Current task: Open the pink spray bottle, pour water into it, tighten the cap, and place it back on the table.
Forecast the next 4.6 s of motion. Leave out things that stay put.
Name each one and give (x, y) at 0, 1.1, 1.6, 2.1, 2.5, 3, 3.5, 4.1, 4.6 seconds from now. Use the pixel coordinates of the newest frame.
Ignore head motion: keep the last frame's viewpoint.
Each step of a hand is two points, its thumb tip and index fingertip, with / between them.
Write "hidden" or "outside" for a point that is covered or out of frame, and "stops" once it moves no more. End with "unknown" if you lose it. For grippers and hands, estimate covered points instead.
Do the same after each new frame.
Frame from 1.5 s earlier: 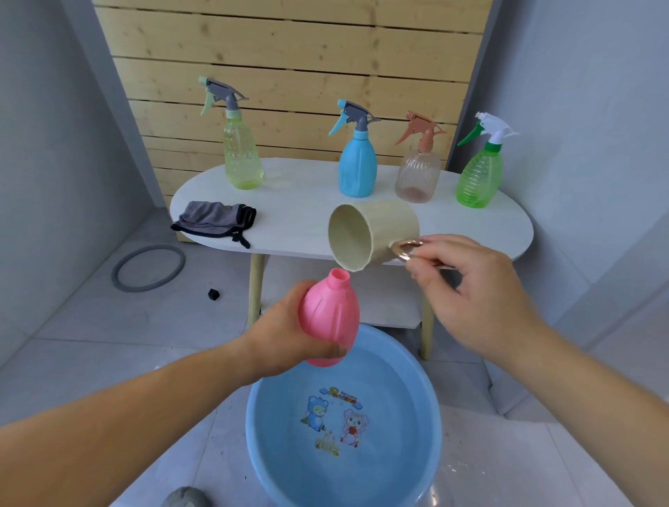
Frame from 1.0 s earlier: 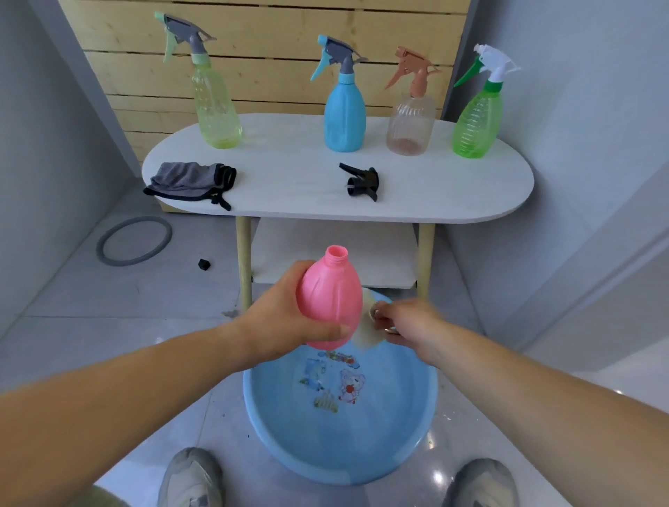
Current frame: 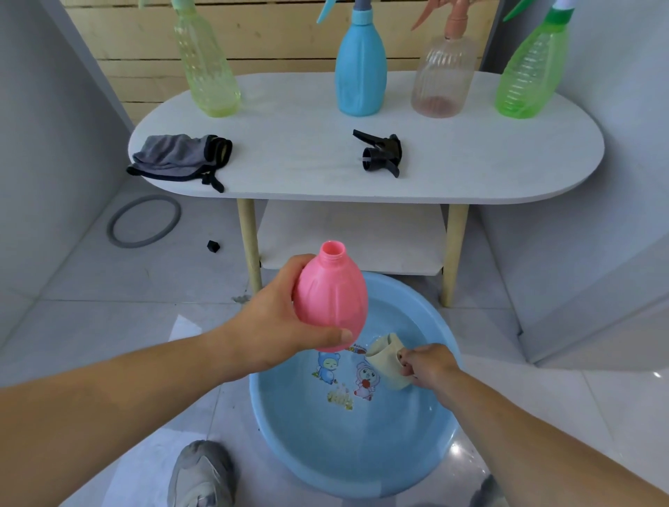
pink spray bottle: (331, 298) (308, 272) (318, 273) (315, 271) (317, 274) stops
cream mug with ring handle: (390, 361) (402, 231) (379, 163) (362, 157) (363, 153) (369, 146) (369, 141) stops
left hand: (347, 337)/(329, 260) (328, 322)/(307, 231) (337, 320)/(315, 233) (333, 319)/(310, 232) (335, 324)/(314, 235) stops
right hand: (400, 354)/(400, 368) (477, 224)/(463, 245) (549, 154)/(473, 193) (483, 160)/(453, 203) (475, 162)/(451, 196) (476, 160)/(456, 195) (482, 163)/(458, 191) (480, 164)/(452, 189) (470, 174)/(448, 195)

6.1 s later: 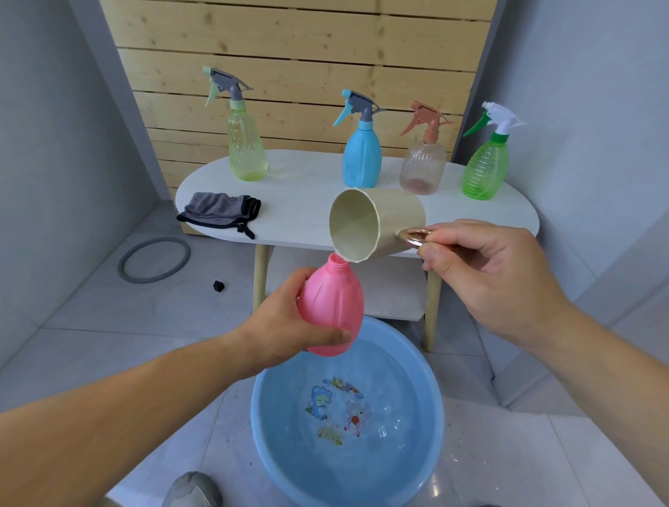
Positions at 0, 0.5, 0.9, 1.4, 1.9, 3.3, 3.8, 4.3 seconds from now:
pink spray bottle: (332, 305) (332, 305) (330, 306) (329, 309) (335, 308) (390, 283) (386, 285) (366, 279)
cream mug with ring handle: (375, 223) (375, 222) (383, 237) (383, 319) (390, 299) (453, 209) (456, 212) (449, 205)
left hand: (345, 341)/(328, 276) (346, 340)/(328, 278) (346, 340)/(328, 279) (342, 341)/(328, 282) (348, 340)/(333, 281) (403, 316)/(388, 259) (399, 313)/(386, 259) (380, 309)/(364, 253)
right hand: (424, 247)/(415, 255) (421, 251)/(414, 256) (434, 239)/(426, 254) (394, 316)/(395, 326) (403, 325)/(404, 331) (507, 196)/(505, 203) (518, 189)/(507, 196) (371, 221)/(372, 210)

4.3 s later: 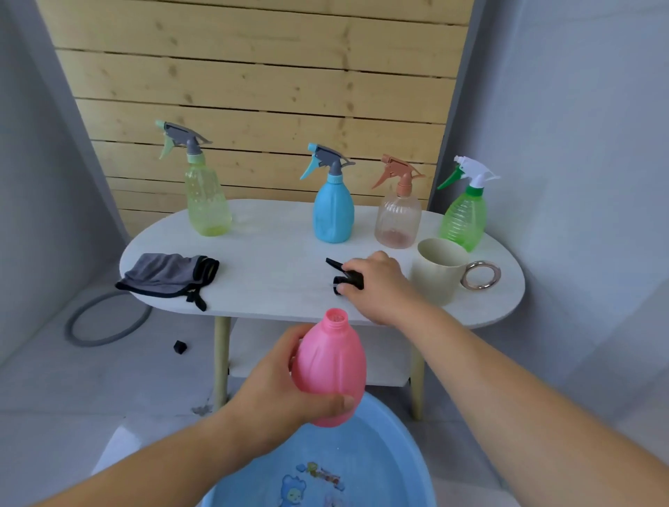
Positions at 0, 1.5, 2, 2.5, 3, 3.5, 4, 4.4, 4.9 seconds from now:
pink spray bottle: (330, 368) (310, 392) (308, 378) (302, 265) (301, 254) (304, 257) stops
black spray head: (348, 277) (318, 276) (308, 279) (299, 192) stops
left hand: (348, 408)/(329, 333) (334, 435)/(315, 343) (326, 409)/(314, 327) (323, 282)/(301, 238) (310, 273)/(291, 230) (320, 277)/(295, 230) (312, 289)/(302, 237) (321, 285)/(295, 234) (322, 278)/(303, 232)
right hand: (340, 286)/(341, 272) (327, 335)/(298, 296) (326, 311)/(292, 250) (310, 218)/(290, 172) (298, 217)/(288, 196) (301, 218)/(298, 212) stops

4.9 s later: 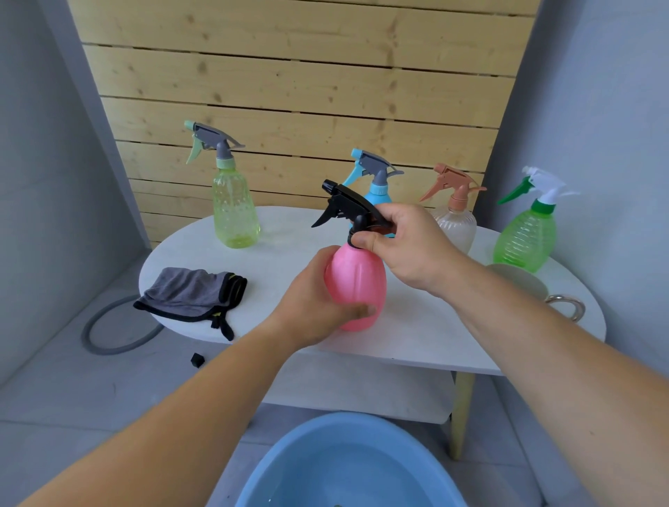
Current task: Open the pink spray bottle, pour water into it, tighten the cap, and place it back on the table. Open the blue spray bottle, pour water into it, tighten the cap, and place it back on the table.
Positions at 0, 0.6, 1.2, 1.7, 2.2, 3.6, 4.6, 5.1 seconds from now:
pink spray bottle: (355, 285) (354, 285) (354, 283) (319, 242) (303, 219) stops
black spray head: (351, 208) (351, 207) (349, 208) (317, 173) (295, 163) stops
blue spray bottle: (377, 209) (377, 209) (377, 209) (377, 209) (377, 209) (377, 243) (443, 485) (421, 433)
gray and blue spray head: (373, 166) (373, 166) (373, 166) (373, 166) (373, 166) (373, 173) (467, 302) (486, 276)
left hand: (369, 308)/(346, 252) (352, 313)/(348, 256) (359, 312)/(341, 255) (321, 267)/(309, 221) (308, 237)/(291, 202) (385, 260)/(362, 212) outside/(436, 375) (402, 405)/(429, 393)
right hand: (353, 238)/(352, 233) (357, 244)/(353, 227) (353, 250)/(358, 227) (341, 232)/(336, 217) (321, 215)/(325, 199) (373, 193)/(379, 200) (471, 355)/(443, 337) (481, 318)/(442, 304)

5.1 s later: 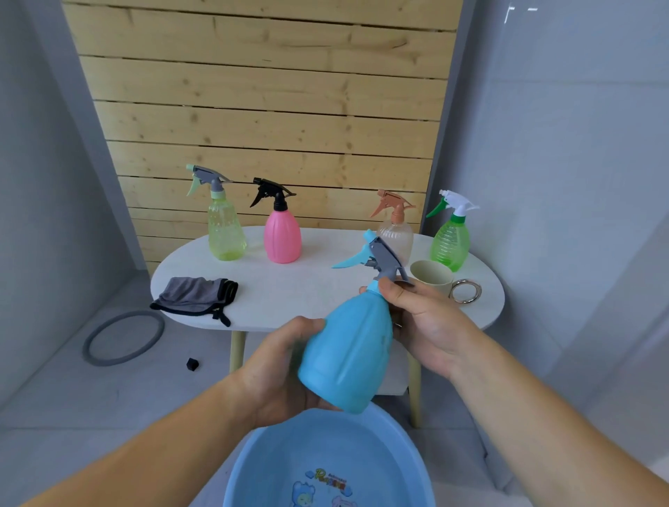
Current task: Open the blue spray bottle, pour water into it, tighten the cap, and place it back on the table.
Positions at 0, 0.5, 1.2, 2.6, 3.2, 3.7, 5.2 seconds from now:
cream mug with ring handle: (431, 280) (431, 280) (431, 280) (431, 280) (434, 286) (377, 381) (367, 484)
blue spray bottle: (349, 350) (354, 346) (329, 361) (347, 360) (355, 367) (329, 431) (316, 474)
gray and blue spray head: (380, 259) (384, 258) (445, 222) (371, 292) stops
left hand: (334, 329)/(360, 335) (352, 320)/(370, 335) (343, 365)/(335, 336) (362, 367)/(351, 338) (372, 375)/(361, 343) (339, 450)/(337, 393) (327, 495)/(319, 441)
right hand: (377, 282)/(365, 280) (379, 280)/(369, 278) (418, 239)/(431, 239) (440, 254)/(442, 253) (462, 297)/(465, 313) (412, 384)/(420, 407) (381, 477)/(385, 499)

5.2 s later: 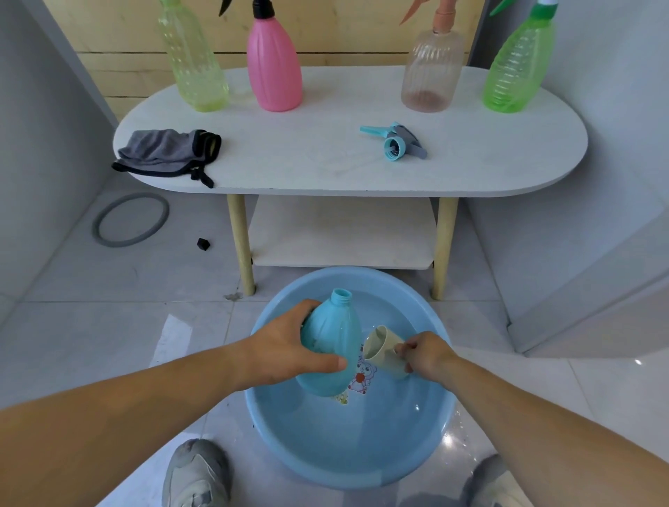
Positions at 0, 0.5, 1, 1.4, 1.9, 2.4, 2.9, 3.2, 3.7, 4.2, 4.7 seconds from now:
cream mug with ring handle: (386, 350) (375, 340) (373, 271) (373, 227) (363, 220) (351, 210) (351, 203) (355, 200) (350, 198) (345, 194) (337, 199)
blue spray bottle: (330, 344) (326, 328) (296, 301) (304, 322) (310, 315) stops
left hand: (343, 363)/(334, 313) (342, 351)/(329, 298) (308, 335)/(302, 259) (318, 357)/(305, 280) (325, 346)/(308, 276) (318, 342)/(298, 274) (322, 341)/(303, 276) stops
right hand: (401, 344)/(404, 363) (389, 334)/(393, 352) (427, 272)/(419, 289) (465, 229)/(450, 257) (440, 225)/(430, 247) (420, 221)/(420, 246) (420, 220)/(418, 241) (421, 224)/(422, 245) (412, 229)/(408, 235) (408, 242)/(409, 237) (397, 248)/(402, 254)

